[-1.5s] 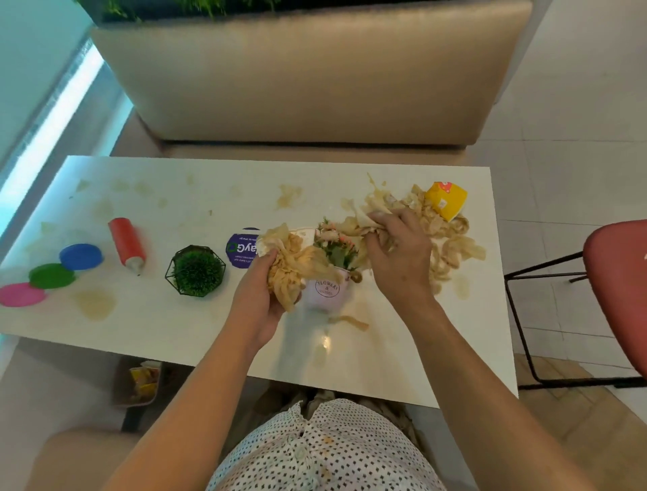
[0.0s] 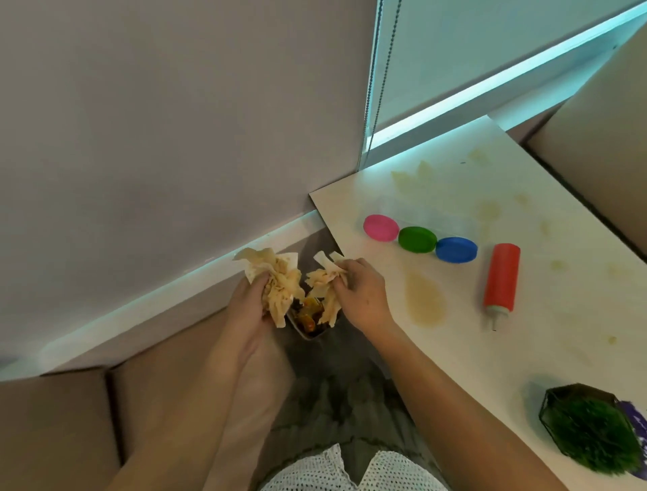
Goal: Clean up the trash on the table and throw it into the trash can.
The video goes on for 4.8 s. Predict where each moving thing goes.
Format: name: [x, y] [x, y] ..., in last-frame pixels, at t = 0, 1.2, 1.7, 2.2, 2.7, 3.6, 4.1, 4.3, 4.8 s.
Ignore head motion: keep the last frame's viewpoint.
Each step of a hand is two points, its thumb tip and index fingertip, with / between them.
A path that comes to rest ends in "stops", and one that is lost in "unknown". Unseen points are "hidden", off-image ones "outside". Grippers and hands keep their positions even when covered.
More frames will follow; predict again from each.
large crumpled tissue wad: [275, 280] [302, 309] [305, 313] [302, 313] hidden hidden hidden hidden hidden
crumpled stained tissue: [326, 283] [319, 300] [317, 302] [313, 302] hidden hidden hidden hidden hidden
left hand: [266, 272]/[272, 269] [302, 305]/[296, 304] [307, 328]/[307, 327] [302, 320]/[300, 311] [300, 294]/[290, 275] outside outside outside outside
right hand: [337, 276]/[331, 266] [312, 313]/[317, 298] [313, 318]/[314, 308] [310, 315]/[313, 302] [311, 297]/[315, 274] outside outside outside outside

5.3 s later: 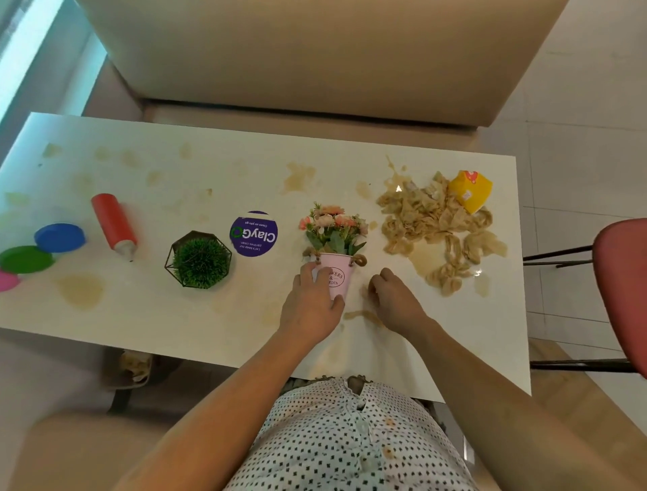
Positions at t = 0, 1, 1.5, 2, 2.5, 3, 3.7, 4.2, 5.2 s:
small soggy tissue wad: [460, 261] [460, 261] [447, 269] [438, 274] [437, 286] [441, 268] [439, 277] [426, 276] [156, 323]
ragged soggy tissue: hidden hidden hidden hidden hidden [505, 217] [465, 219] [471, 226] [183, 239]
left hand: [338, 294]/[327, 269] [409, 270]/[409, 265] [431, 302]/[441, 303] [431, 288]/[436, 293] [437, 279]/[442, 277] [448, 273]/[454, 273] [439, 277]/[441, 275] [427, 278]/[427, 275] [142, 332]/[151, 317]
right hand: [376, 295]/[376, 294] [422, 270]/[416, 265] [449, 268]/[465, 245] [456, 281]/[442, 271] [454, 284]/[448, 275] [460, 257]/[455, 249] [451, 225]/[473, 222] [466, 237]/[464, 229] [209, 238]/[206, 232]

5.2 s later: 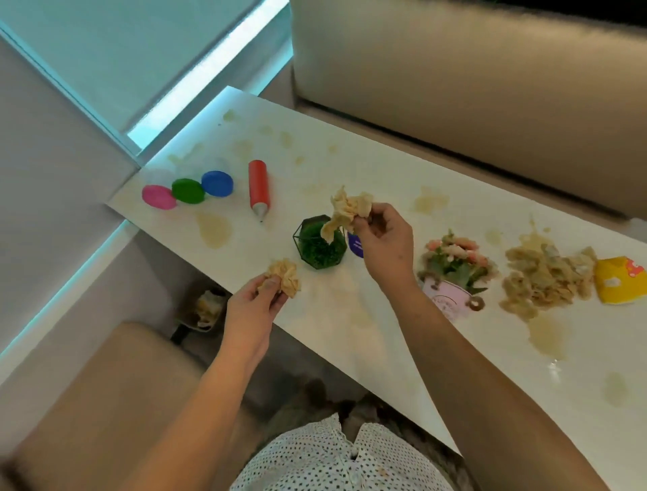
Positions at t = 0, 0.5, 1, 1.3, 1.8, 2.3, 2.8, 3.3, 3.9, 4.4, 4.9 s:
small soggy tissue wad: [283, 276] [151, 251] [75, 271] [76, 271] [155, 296] [162, 295] [162, 295] hidden hidden hidden hidden
ragged soggy tissue: [346, 213] [209, 195] [104, 211] [94, 237] [167, 281] [175, 291] [175, 291] hidden hidden hidden hidden
soggy brown tissue wad: hidden hidden hidden hidden hidden hidden hidden hidden [508, 291] [543, 290] [552, 287]
left hand: [271, 279]/[279, 270] [152, 261]/[155, 254] [77, 277]/[81, 275] [80, 275]/[83, 276] [154, 297]/[155, 299] [165, 300]/[169, 304] [96, 260]/[95, 267] [151, 258]/[140, 244] [330, 284]/[315, 248] [456, 296]/[453, 251] [547, 315]/[545, 275]
right hand: [359, 221]/[359, 215] [225, 201]/[227, 193] [122, 217]/[125, 215] [109, 241]/[112, 238] [172, 286]/[174, 282] [180, 295]/[178, 290] [128, 259]/[126, 255] [181, 241]/[171, 233] [366, 268]/[360, 252] [519, 299]/[532, 280] [521, 308]/[536, 279]

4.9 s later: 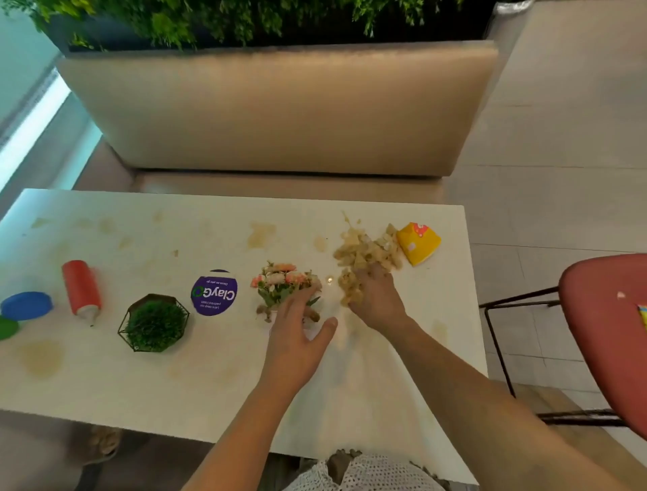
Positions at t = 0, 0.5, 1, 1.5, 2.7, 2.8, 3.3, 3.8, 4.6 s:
soggy brown tissue wad: [358, 278] [365, 269] [365, 277] [357, 295] [338, 292] [337, 293] [246, 327] [26, 402] outside
soggy tissue clump: hidden [388, 245] [388, 245] [384, 250] [369, 254] [366, 257] [279, 280] [20, 356] outside
left hand: [333, 317]/[319, 285] [353, 313]/[333, 287] [343, 272]/[358, 272] [350, 294]/[344, 284] [335, 289]/[328, 278] [332, 290]/[326, 279] [241, 324]/[241, 309] [21, 397]/[30, 379] outside
right hand: [353, 303]/[356, 272] [375, 283]/[365, 279] [372, 279]/[368, 265] [380, 267]/[372, 250] [377, 264]/[368, 258] [376, 271]/[365, 265] [300, 289]/[287, 282] [51, 359]/[34, 355] outside

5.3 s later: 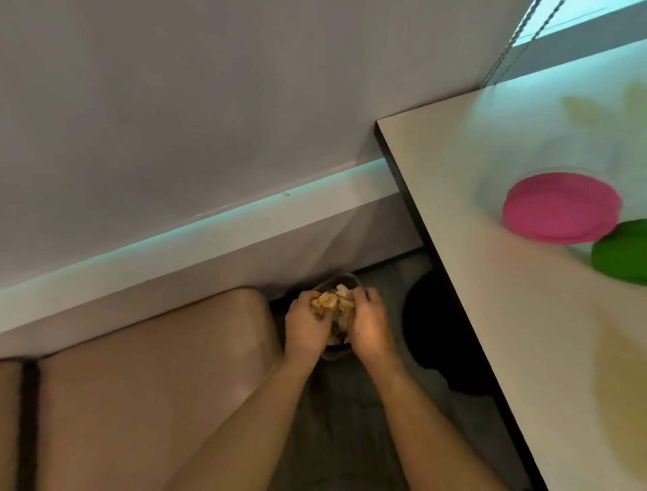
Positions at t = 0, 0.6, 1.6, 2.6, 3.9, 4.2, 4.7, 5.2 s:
left hand: [332, 310]/[321, 293] [335, 332]/[317, 283] unknown
right hand: [356, 312]/[351, 300] [354, 323]/[351, 287] unknown

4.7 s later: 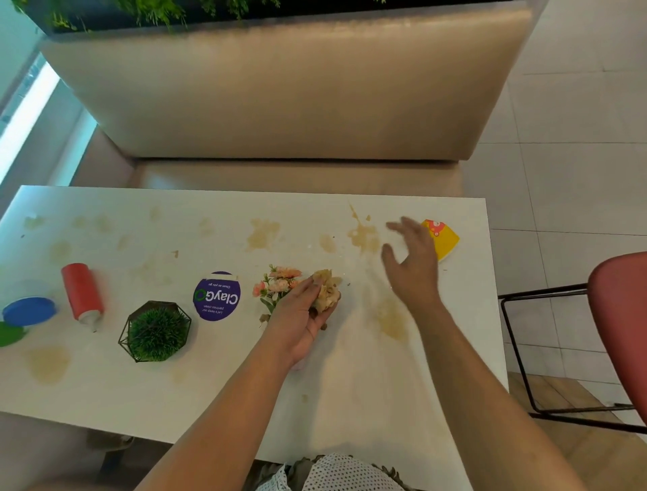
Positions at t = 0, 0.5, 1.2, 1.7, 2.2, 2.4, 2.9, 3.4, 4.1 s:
yellow crushed paper cup: [442, 239] [405, 250] [149, 318] outside outside [12, 458] [77, 419] [119, 410] [118, 414]
wet brown tissue scraps: [325, 291] [311, 299] [117, 366] outside outside outside [58, 445] [116, 425] [48, 446]
left hand: [318, 284]/[326, 279] [304, 295]/[307, 287] [107, 362]/[129, 345] outside outside outside [65, 441]/[59, 443] [125, 427]/[128, 425] [43, 451]/[44, 442]
right hand: [386, 248]/[388, 226] [406, 264]/[413, 235] [166, 328]/[150, 313] outside outside [14, 455]/[17, 447] [80, 419]/[81, 412] [121, 411]/[127, 407] [63, 430]/[61, 423]

